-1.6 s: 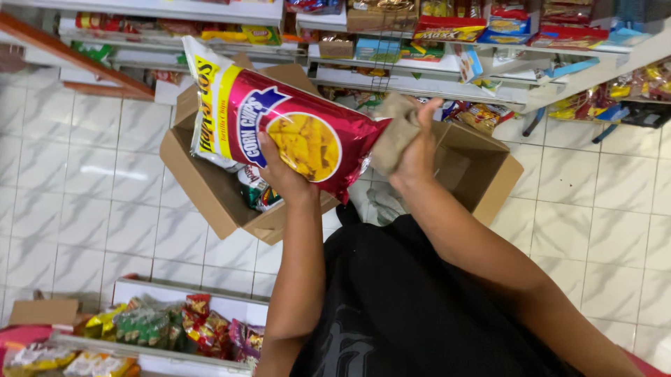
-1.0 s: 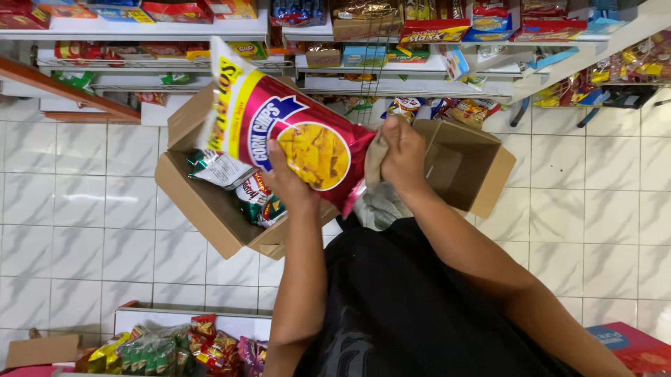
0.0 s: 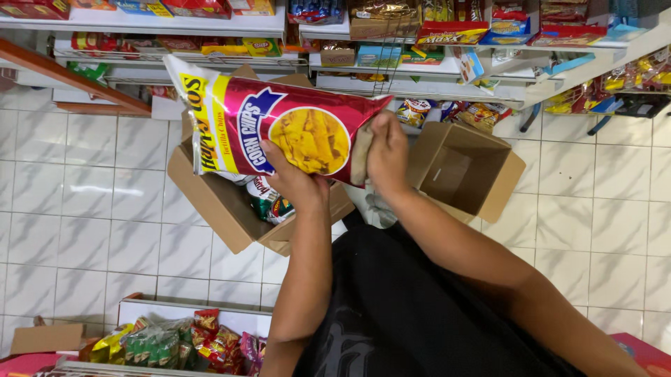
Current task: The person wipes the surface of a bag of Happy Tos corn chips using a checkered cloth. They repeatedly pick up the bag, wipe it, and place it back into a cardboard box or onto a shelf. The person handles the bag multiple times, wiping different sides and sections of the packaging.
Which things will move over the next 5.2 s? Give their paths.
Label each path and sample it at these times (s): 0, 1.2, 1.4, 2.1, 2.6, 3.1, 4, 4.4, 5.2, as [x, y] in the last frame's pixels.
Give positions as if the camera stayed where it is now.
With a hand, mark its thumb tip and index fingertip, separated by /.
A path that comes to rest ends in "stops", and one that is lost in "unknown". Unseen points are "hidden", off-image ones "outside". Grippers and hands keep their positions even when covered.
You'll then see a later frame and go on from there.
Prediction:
red Happy Tos corn chips bag: [275, 128] [262, 134] [261, 144] [389, 156] [434, 165] [445, 141] [556, 173] [552, 145] [565, 174]
tan wiping rag: [362, 155] [344, 157] [351, 176] [429, 109] [492, 112] [490, 183] [598, 120] [607, 128] outside
left hand: [263, 144]/[271, 130] [228, 153]/[246, 125] [229, 152]/[244, 122] [421, 151]/[414, 120] [457, 147]/[450, 118] [473, 142]/[462, 109] [508, 168]/[499, 143] [550, 167]/[525, 123] [559, 196]/[533, 165]
right hand: [381, 116]/[371, 125] [334, 157]/[340, 141] [357, 168]/[347, 153] [416, 110]/[433, 79] [484, 105]/[500, 82] [475, 186]/[485, 154] [593, 99]/[591, 87] [618, 105]/[602, 99] outside

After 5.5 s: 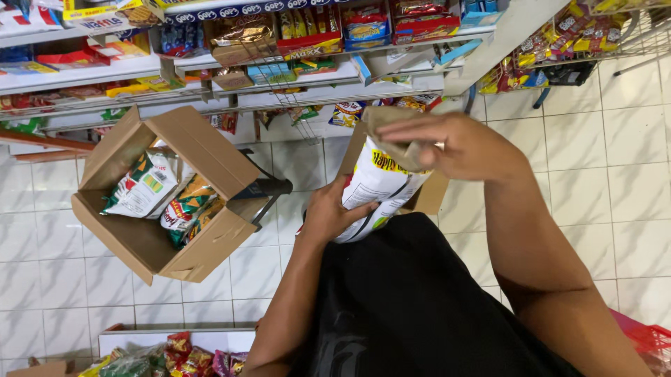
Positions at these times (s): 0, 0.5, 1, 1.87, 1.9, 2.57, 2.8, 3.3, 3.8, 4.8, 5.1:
red Happy Tos corn chips bag: [377, 186] [341, 219] [292, 222] [215, 237] [214, 238] [223, 236] [234, 237] [293, 213] [362, 176] [341, 147] [386, 179]
tan wiping rag: [396, 134] [345, 175] [284, 179] [223, 222] [222, 234] [233, 171] [275, 226] [334, 181] [508, 159] [378, 194] [423, 131]
left hand: [376, 208]/[355, 178] [351, 219]/[326, 195] [296, 238]/[270, 207] [213, 258]/[203, 226] [211, 258]/[202, 225] [214, 254]/[209, 226] [224, 257]/[221, 228] [289, 239]/[283, 203] [355, 194]/[341, 170] [344, 170]/[340, 159] [380, 187]/[380, 171]
right hand: [410, 153]/[393, 131] [342, 183]/[341, 142] [280, 172]/[292, 161] [207, 215]/[205, 176] [209, 226]/[199, 187] [235, 160]/[245, 154] [263, 221]/[265, 195] [332, 171]/[336, 168] [526, 164]/[523, 141] [374, 178]/[384, 144] [424, 133]/[424, 115]

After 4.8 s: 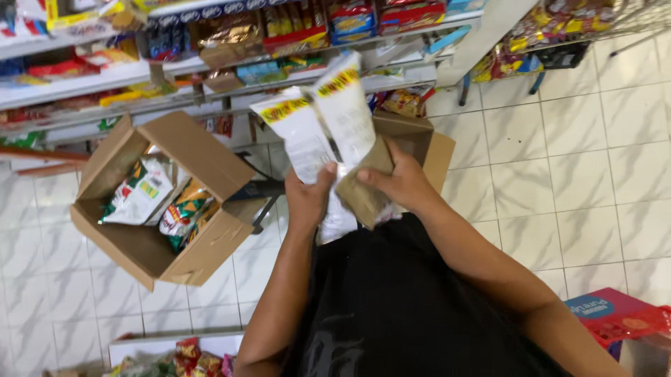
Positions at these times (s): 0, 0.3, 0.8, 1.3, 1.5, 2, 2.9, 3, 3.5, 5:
red Happy Tos corn chips bag: [327, 141] [374, 170] [365, 142] [414, 164] [381, 146] [366, 163] [193, 201] [172, 212] [176, 213] [96, 222]
tan wiping rag: [367, 186] [405, 119] [405, 205] [442, 155] [406, 168] [394, 138] [228, 195] [215, 199] [227, 183] [163, 239]
left hand: [332, 165]/[327, 153] [368, 179]/[368, 163] [354, 156]/[355, 148] [410, 158]/[403, 134] [380, 138]/[380, 132] [365, 174]/[352, 153] [191, 211]/[186, 197] [173, 220]/[179, 199] [171, 222]/[168, 208] [103, 228]/[85, 228]
right hand: [361, 170]/[371, 136] [407, 121]/[408, 104] [405, 202]/[414, 176] [434, 175]/[455, 124] [395, 199]/[403, 155] [393, 161]/[396, 124] [216, 234]/[204, 196] [194, 249]/[178, 200] [184, 232]/[188, 202] [148, 273]/[116, 250]

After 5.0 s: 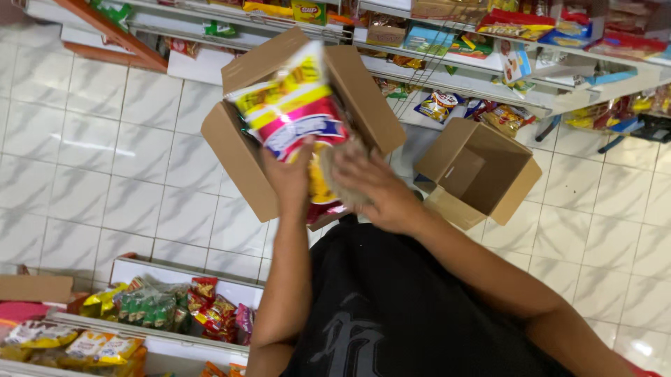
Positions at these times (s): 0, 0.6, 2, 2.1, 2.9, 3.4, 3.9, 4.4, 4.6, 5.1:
red Happy Tos corn chips bag: [299, 131] [244, 155] [435, 169] [455, 178] [622, 307] [660, 269] [632, 233] [632, 215] [634, 190] [647, 177]
tan wiping rag: [344, 173] [352, 179] [360, 182] stops
green and white checkered cloth: [408, 214] [408, 214] [422, 243] [438, 237] [576, 269] [584, 270] [585, 220] [548, 241] [575, 242] [568, 192]
left hand: [312, 140]/[277, 132] [247, 160]/[219, 157] [443, 183]/[416, 159] [464, 194]/[437, 170] [629, 326]/[622, 292] [651, 282]/[646, 242] [637, 255]/[636, 219] [622, 233]/[625, 197] [623, 201]/[618, 166] [651, 188]/[641, 154]
right hand: [352, 203]/[337, 168] [363, 194]/[348, 171] [466, 239]/[465, 240] [500, 242]/[495, 241] [670, 295]/[668, 289] outside outside outside outside outside/[646, 171]

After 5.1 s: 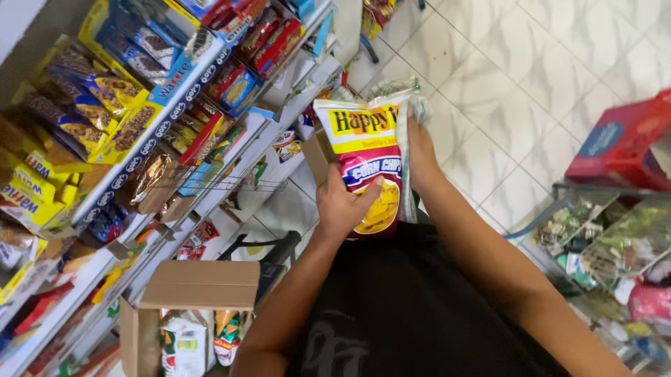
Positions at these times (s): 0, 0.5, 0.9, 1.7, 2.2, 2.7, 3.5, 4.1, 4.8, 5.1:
red Happy Tos corn chips bag: [367, 165] [332, 104] [378, 120] [459, 163] [463, 145] [458, 145] [420, 115] [420, 120] [408, 98] [442, 133]
green and white checkered cloth: [407, 115] [415, 156] [465, 117] [492, 68] [499, 76] [469, 70] [472, 135] [464, 113] [506, 111] [497, 104]
left hand: [377, 171]/[345, 156] [332, 113]/[312, 111] [358, 124]/[360, 118] [415, 157]/[420, 147] [473, 153]/[425, 137] [470, 146]/[446, 136] [425, 128]/[405, 119] [419, 133]/[402, 125] [354, 140]/[343, 131] [482, 161]/[446, 99]
right hand: [403, 112]/[387, 115] [413, 163]/[406, 156] [459, 150]/[445, 128] [473, 67]/[469, 74] [522, 18]/[503, 36] [460, 88]/[449, 85] [454, 147]/[442, 126] [445, 124]/[437, 109] [493, 106]/[487, 93] [491, 131]/[494, 118]

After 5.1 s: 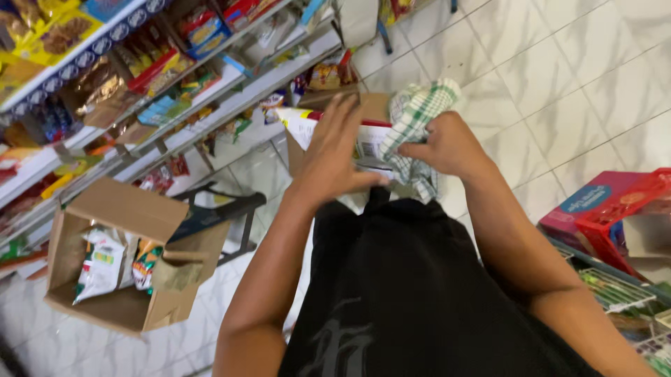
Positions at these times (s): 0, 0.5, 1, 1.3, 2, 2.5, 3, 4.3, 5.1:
red Happy Tos corn chips bag: [351, 136] [343, 139] [308, 123] [334, 156] [318, 117] [292, 111] [337, 191] [204, 247] outside
green and white checkered cloth: [417, 126] [444, 128] [363, 146] [376, 90] [368, 164] [365, 165] [379, 111] [253, 283] hidden
left hand: [376, 174]/[352, 102] [348, 131]/[327, 128] [284, 102]/[296, 111] [315, 113]/[315, 124] [278, 92]/[292, 104] [238, 97]/[275, 101] [320, 141]/[359, 153] [179, 285]/[210, 247] outside
right hand: [403, 150]/[413, 138] [446, 108]/[439, 109] [340, 203]/[325, 172] [347, 146]/[344, 131] [353, 189]/[340, 174] [349, 211]/[336, 189] [352, 136]/[343, 109] [210, 232]/[220, 222] outside

